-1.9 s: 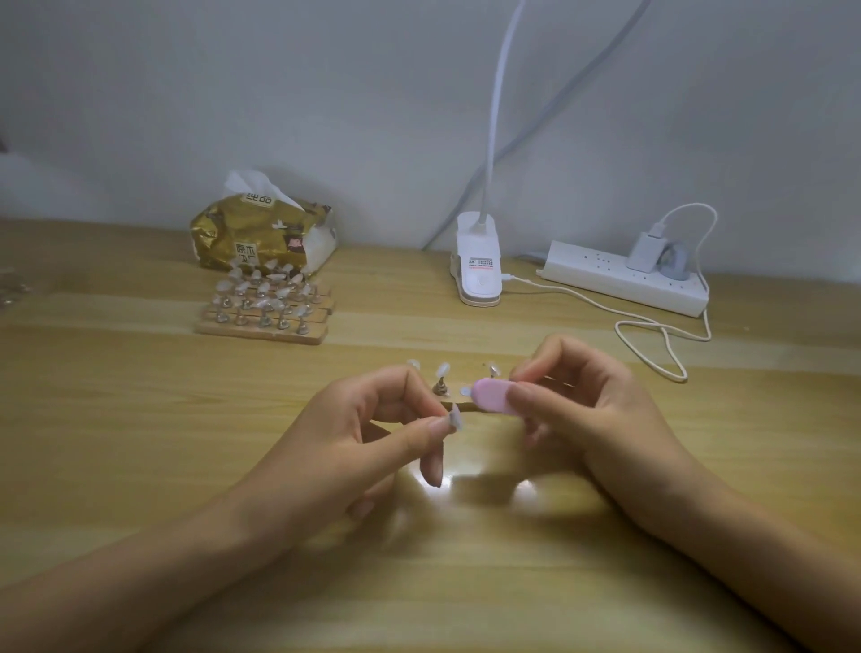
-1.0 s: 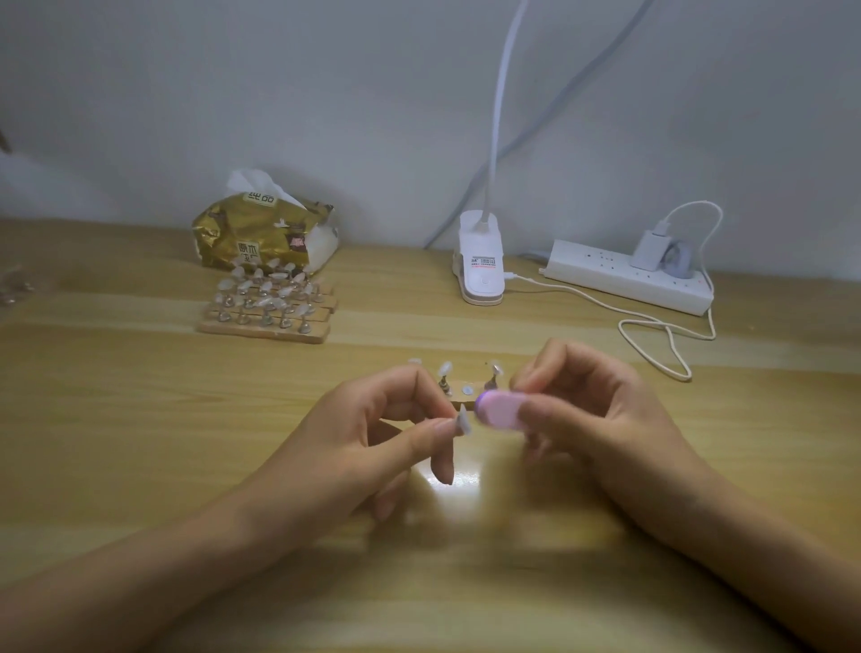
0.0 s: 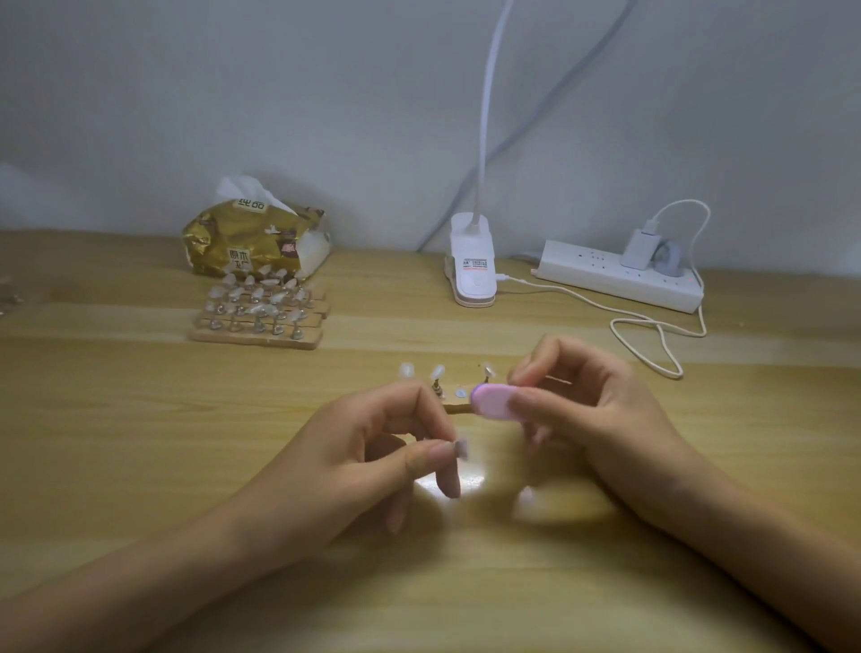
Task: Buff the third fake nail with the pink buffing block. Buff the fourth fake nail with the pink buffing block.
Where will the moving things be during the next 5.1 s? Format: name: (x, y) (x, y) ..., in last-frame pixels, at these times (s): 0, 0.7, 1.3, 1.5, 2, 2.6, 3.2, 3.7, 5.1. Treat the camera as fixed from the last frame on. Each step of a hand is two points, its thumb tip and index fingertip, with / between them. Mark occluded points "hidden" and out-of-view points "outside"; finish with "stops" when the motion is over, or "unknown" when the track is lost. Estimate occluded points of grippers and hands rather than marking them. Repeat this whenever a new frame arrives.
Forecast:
pink buffing block: (496, 401) (530, 371) (533, 365) (533, 364) (543, 357) (543, 352) (513, 393) (490, 411) (487, 401)
fake nail on a metal stand: (460, 448) (378, 302) (472, 367) (467, 368) (456, 377) (447, 379) stops
translucent fake nail: (488, 370) (488, 370) (488, 370) (488, 370) (488, 370) (479, 384) (453, 418) (451, 430) (450, 416)
small metal nail stand: (486, 380) (486, 380) (486, 380) (486, 380) (486, 380) (480, 400) (450, 431) (441, 444) hidden
left hand: (459, 449)/(447, 455) (384, 317)/(387, 315) (465, 382)/(473, 381) (471, 391)/(472, 387) (454, 395)/(453, 388) (477, 397)/(471, 391) (456, 432)/(456, 432) (456, 440)/(462, 446) (452, 426)/(458, 427)
right hand: (485, 421)/(528, 405) (537, 370)/(559, 375) (541, 365)/(561, 365) (540, 365)/(561, 366) (541, 353)/(570, 358) (557, 352)/(566, 354) (517, 391)/(532, 385) (482, 423)/(513, 410) (492, 399)/(511, 390)

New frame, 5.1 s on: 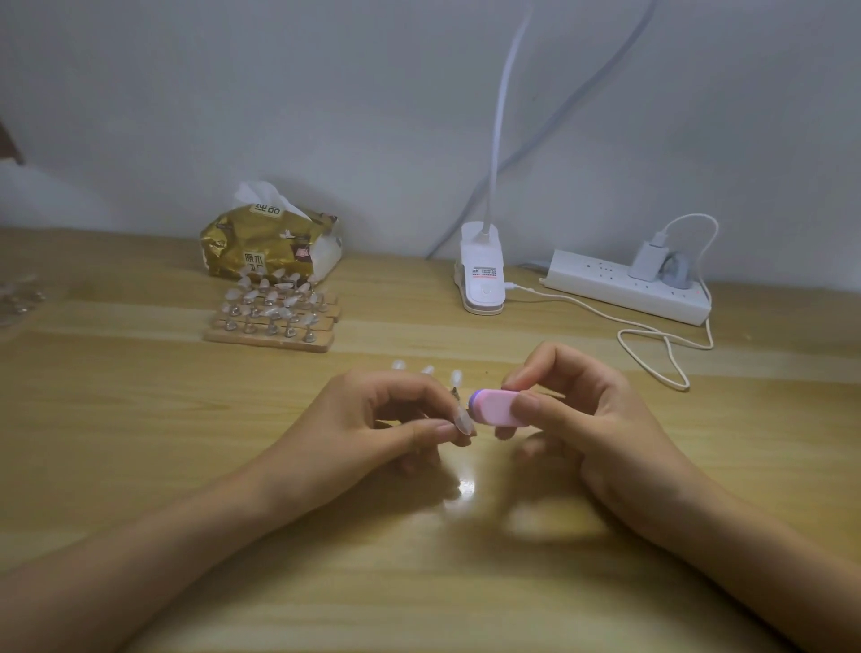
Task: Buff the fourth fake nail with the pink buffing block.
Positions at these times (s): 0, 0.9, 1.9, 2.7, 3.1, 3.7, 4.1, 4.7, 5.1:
pink buffing block: (496, 408) (466, 452) (469, 435) (481, 421) (497, 418) (472, 444) (495, 405) (501, 409) (478, 426)
left hand: (460, 432)/(467, 432) (463, 441)/(456, 447) (463, 435)/(462, 445) (461, 437)/(457, 446) (462, 439)/(461, 447) stops
right hand: (501, 406)/(520, 397) (468, 445)/(492, 431) (471, 432)/(498, 414) (469, 434)/(503, 415) (484, 428)/(514, 411) (473, 437)/(498, 428) (493, 420)/(519, 405) (498, 414)/(520, 408) (475, 426)/(504, 423)

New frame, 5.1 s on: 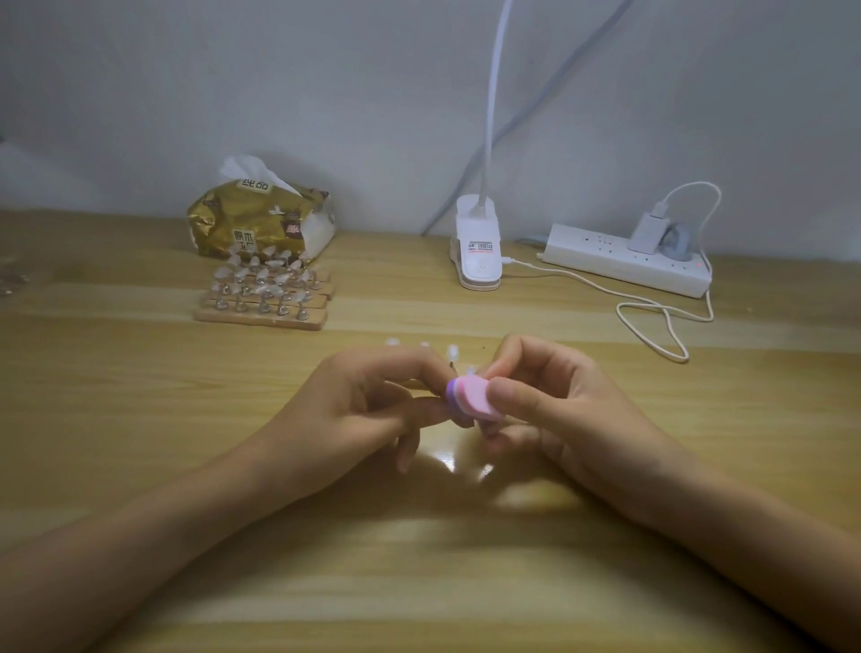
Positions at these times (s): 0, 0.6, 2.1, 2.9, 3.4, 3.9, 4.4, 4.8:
pink buffing block: (474, 397) (485, 386) (506, 384) (510, 360) (500, 366) (488, 393) (487, 414) (507, 375)
right hand: (470, 398)/(500, 393) (476, 401)/(507, 390) (508, 394)/(527, 380) (500, 375)/(531, 366) (499, 378)/(525, 368) (481, 408)/(509, 390) (481, 414)/(511, 398) (493, 391)/(524, 374)

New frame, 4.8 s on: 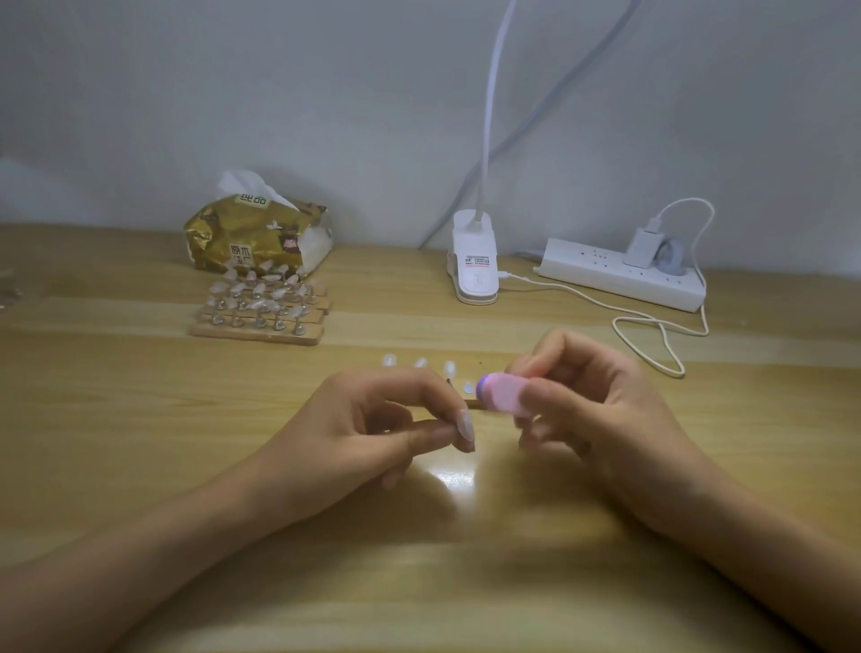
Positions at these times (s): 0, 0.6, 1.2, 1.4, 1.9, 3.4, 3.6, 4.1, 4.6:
pink buffing block: (504, 393) (478, 435) (481, 427) (520, 388) (507, 390) (484, 407) (475, 405) (462, 434) (459, 441)
translucent fake nail: (465, 425) (465, 423) (464, 420) (463, 419) (440, 401) (449, 439) (444, 431) hidden hidden
left hand: (455, 433)/(463, 439) (458, 442)/(467, 449) (450, 443)/(464, 442) (457, 424)/(467, 432) (454, 414)/(446, 401) (462, 444)/(440, 437) (457, 440)/(435, 434) (456, 442)/(434, 435) (462, 449)/(434, 438)
right hand: (490, 410)/(521, 392) (478, 438)/(501, 419) (473, 433)/(499, 420) (524, 388)/(545, 387) (513, 392)/(529, 392) (479, 417)/(506, 404) (466, 416)/(499, 407) (462, 435)/(484, 424) (454, 439)/(480, 422)

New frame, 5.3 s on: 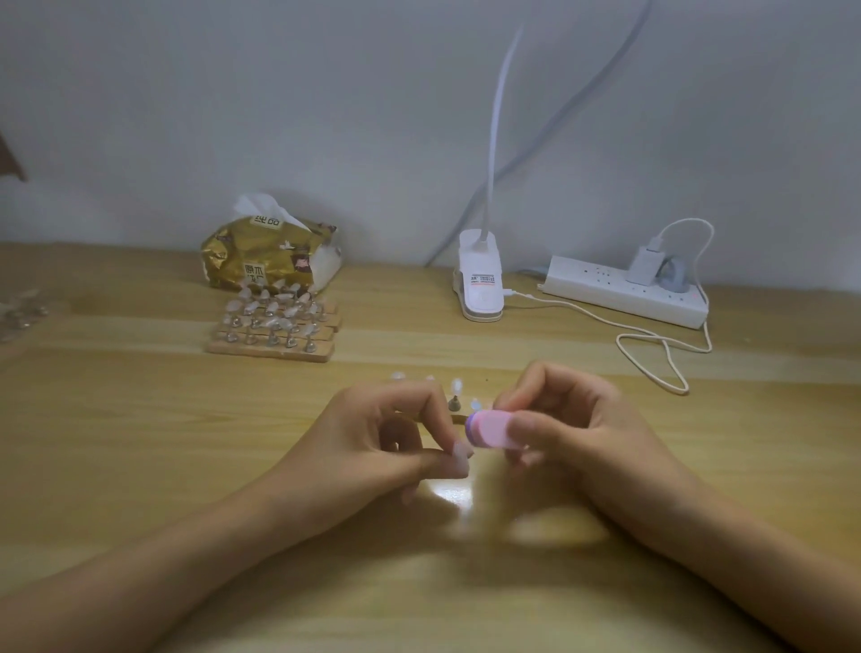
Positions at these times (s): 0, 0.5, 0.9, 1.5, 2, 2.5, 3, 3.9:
pink buffing block: (494, 429) (490, 415) (466, 451) (480, 433) (470, 452) (467, 474) (474, 461) (484, 421)
translucent fake nail: (460, 456) (453, 440) (452, 444) (452, 450) stops
left hand: (472, 467)/(447, 458) (462, 454)/(437, 442) (467, 461)/(440, 447) (469, 466)/(442, 457) (464, 464)/(448, 460) stops
right hand: (493, 437)/(515, 425) (476, 434)/(511, 417) (463, 451)/(488, 437) (470, 444)/(502, 427) (466, 456)/(493, 437) (469, 469)/(495, 448) (474, 457)/(501, 439) (477, 435)/(509, 423)

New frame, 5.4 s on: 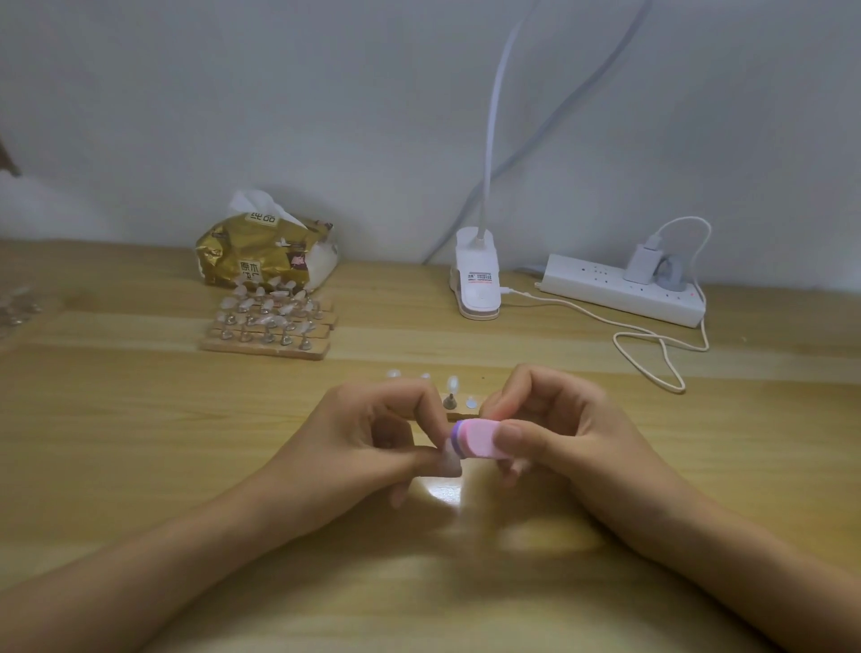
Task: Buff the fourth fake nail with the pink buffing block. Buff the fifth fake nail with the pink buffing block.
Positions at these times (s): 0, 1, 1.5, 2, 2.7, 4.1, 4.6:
pink buffing block: (480, 439) (471, 442) (464, 457) (499, 404) (478, 479) stops
translucent fake nail: (451, 456) (448, 458) (427, 518) (402, 589) hidden hidden hidden
small metal nail stand: hidden hidden hidden (446, 428) (427, 411) (412, 389) (398, 385)
left hand: (459, 468)/(444, 458) (462, 465)/(438, 454) (466, 469)/(442, 453) (465, 449)/(440, 434) (439, 424)/(423, 417) (432, 407)/(418, 393) (419, 401)/(406, 389)
right hand: (480, 445)/(499, 434) (468, 449)/(492, 434) (464, 460)/(486, 441) (497, 410)/(514, 400) (402, 586)/(386, 590) (444, 453)/(457, 442) (455, 466)/(445, 465)

